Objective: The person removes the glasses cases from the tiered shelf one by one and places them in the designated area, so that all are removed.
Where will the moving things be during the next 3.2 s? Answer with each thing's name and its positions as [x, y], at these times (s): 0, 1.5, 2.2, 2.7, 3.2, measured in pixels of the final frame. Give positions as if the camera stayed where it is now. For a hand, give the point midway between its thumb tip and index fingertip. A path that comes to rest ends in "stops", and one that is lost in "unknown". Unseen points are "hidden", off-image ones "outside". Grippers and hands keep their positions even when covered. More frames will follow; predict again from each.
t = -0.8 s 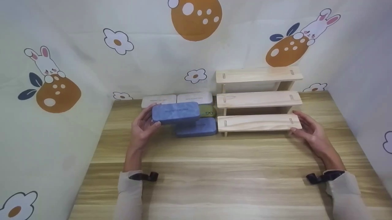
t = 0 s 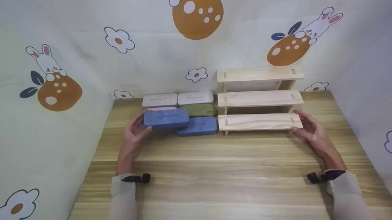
blue glasses case: [166, 119] [155, 128] stops
left hand: [147, 121] [136, 130] [143, 132] stops

